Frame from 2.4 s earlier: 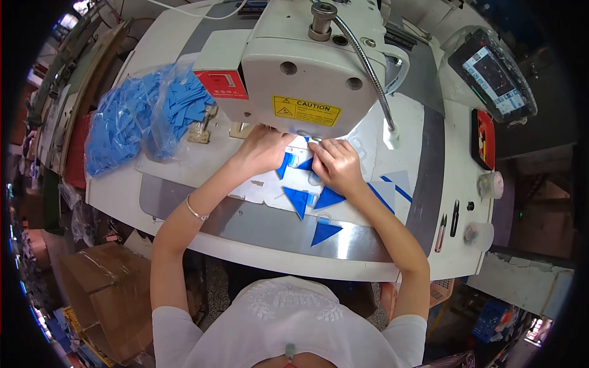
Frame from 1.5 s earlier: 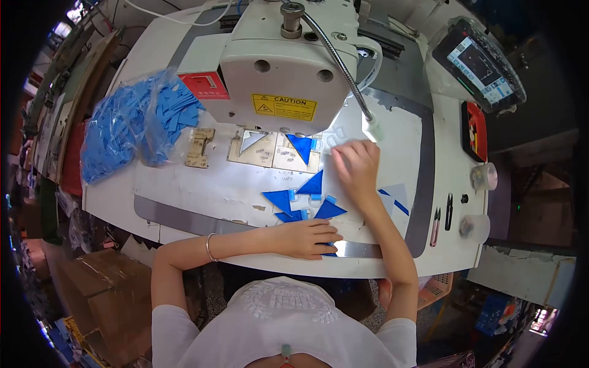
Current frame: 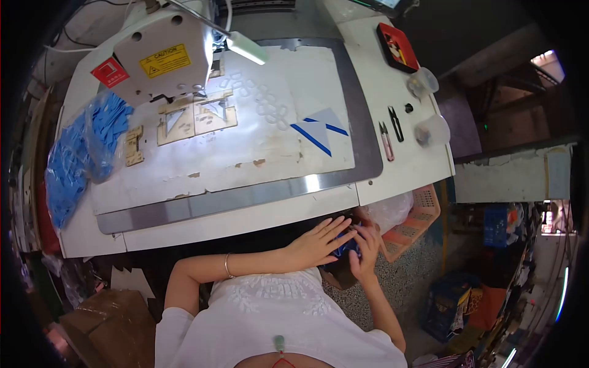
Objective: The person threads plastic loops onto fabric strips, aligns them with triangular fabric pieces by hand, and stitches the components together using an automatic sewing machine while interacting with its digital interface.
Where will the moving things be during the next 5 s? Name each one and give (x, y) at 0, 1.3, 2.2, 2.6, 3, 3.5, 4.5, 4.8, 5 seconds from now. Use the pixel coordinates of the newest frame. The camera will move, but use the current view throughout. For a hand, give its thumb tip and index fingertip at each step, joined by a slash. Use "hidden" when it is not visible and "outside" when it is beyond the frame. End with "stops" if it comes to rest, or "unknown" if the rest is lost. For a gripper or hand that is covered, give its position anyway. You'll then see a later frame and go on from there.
light blue fabric strip: hidden (113, 140) (214, 133) (218, 131) (220, 129) (229, 126) (312, 99) (245, 136) (217, 116)
clear plastic loop: hidden (260, 110) (227, 127) (222, 129) (230, 126) (234, 122) hidden hidden hidden
blue and grey fabric triangle: (314, 134) (314, 134) (314, 134) (314, 134) (314, 134) (314, 134) (288, 131) (237, 122) (227, 105)
left hand: (334, 258)/(349, 229) (120, 140)/(113, 132) (212, 137)/(214, 133) (216, 134)/(223, 123) (226, 135)/(226, 118) (223, 132)/(225, 123) (269, 136)/(262, 133) (224, 140)/(219, 143) (218, 143)/(210, 144)
right hand: (349, 247)/(353, 231) (265, 114)/(261, 110) (229, 124)/(226, 125) (227, 128)/(231, 126) (229, 130)/(231, 124) (233, 128)/(233, 128) (317, 101)/(316, 107) (255, 128)/(254, 134) (224, 115)/(228, 116)

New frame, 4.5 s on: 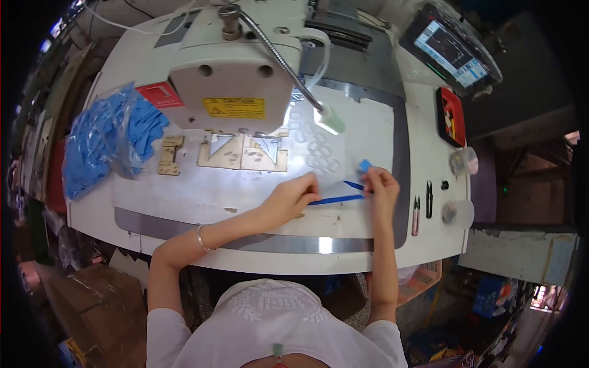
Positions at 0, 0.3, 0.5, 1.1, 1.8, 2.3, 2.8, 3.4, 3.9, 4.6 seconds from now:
light blue fabric strip: (365, 167) (296, 195) (270, 163) (262, 141) (270, 143) (272, 140) (274, 141) hidden hidden hidden
blue and grey fabric triangle: (335, 194) (286, 174) (279, 154) (264, 149) (262, 145) (266, 150) (268, 149) (263, 146) (267, 141) (264, 140)
left hand: (316, 197)/(311, 192) (272, 190)/(266, 191) (264, 190)/(256, 188) (272, 179)/(269, 154) (270, 176)/(272, 154) (266, 166)/(270, 145) (266, 164)/(275, 143) (254, 162)/(264, 141) stops
right hand: (370, 170)/(367, 175) (308, 191)/(304, 196) (279, 165)/(282, 165) (269, 142)/(272, 143) (277, 143)/(289, 148) (282, 144)/(289, 137) (281, 138)/(284, 124) (285, 156)/(272, 140) (277, 173)/(269, 152) (276, 170)/(267, 152)

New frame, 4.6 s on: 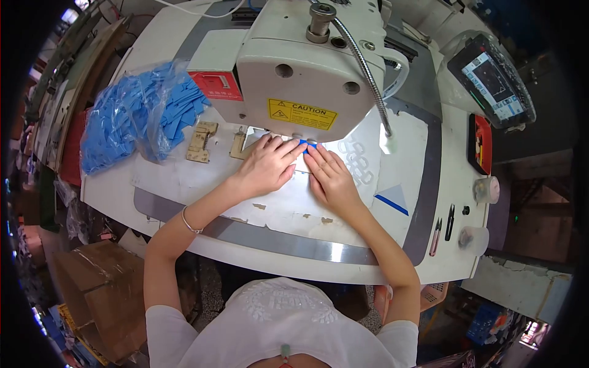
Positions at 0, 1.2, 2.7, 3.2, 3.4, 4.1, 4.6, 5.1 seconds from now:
blue and grey fabric triangle: (308, 144) (300, 142) (313, 216) stops
light blue fabric strip: hidden hidden (182, 129) (295, 168) (316, 177) (333, 174) (331, 176) (368, 203)
clear plastic loop: hidden hidden hidden (320, 166) (337, 174) (336, 174) (335, 169) (372, 204)
left hand: (293, 165)/(304, 145) (275, 155)/(291, 137) (187, 133)/(185, 126) (295, 173)/(296, 167) (319, 179)/(318, 173) (325, 177)/(327, 174) (325, 176)/(329, 168) (359, 198)/(364, 190)
right hand: (314, 175)/(309, 157) (326, 157)/(326, 147) (331, 132)/(326, 126) (323, 173)/(324, 164) (336, 181)/(341, 172) (343, 181)/(348, 172) (342, 185)/(346, 167) (372, 206)/(368, 202)

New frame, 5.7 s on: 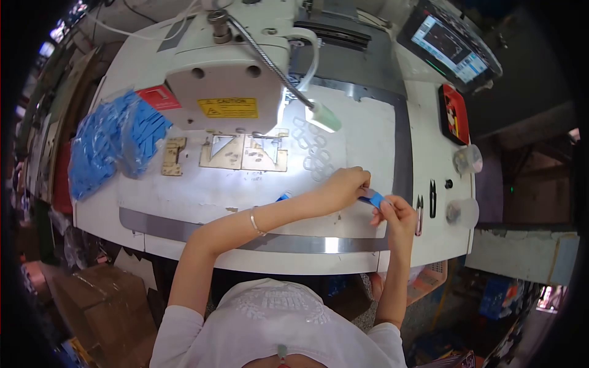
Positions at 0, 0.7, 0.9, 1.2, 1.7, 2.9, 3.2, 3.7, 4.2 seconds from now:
light blue fabric strip: (376, 200) (260, 143) (262, 142) (279, 141) (275, 142) hidden hidden hidden hidden
clear plastic loop: (305, 165) (267, 139) (270, 139) (287, 140) (283, 141) hidden hidden hidden hidden
blue and grey fabric triangle: (365, 196) (265, 150) (262, 145) (264, 144) (264, 146) (265, 147) (264, 146) (271, 143) (265, 142)
left hand: (363, 193)/(363, 184) (267, 184)/(265, 160) (271, 183)/(267, 152) (272, 183)/(269, 152) (271, 181)/(270, 152) (255, 164)/(261, 142) (259, 169)/(265, 144) (258, 165)/(265, 141) (253, 163)/(262, 143)
right hand: (382, 202)/(378, 202) (267, 144)/(267, 144) (267, 142)/(269, 140) (283, 141)/(286, 140) (277, 144)/(291, 145) (291, 155)/(275, 147) (282, 167)/(271, 148) (280, 171)/(271, 151) (278, 170)/(269, 150)

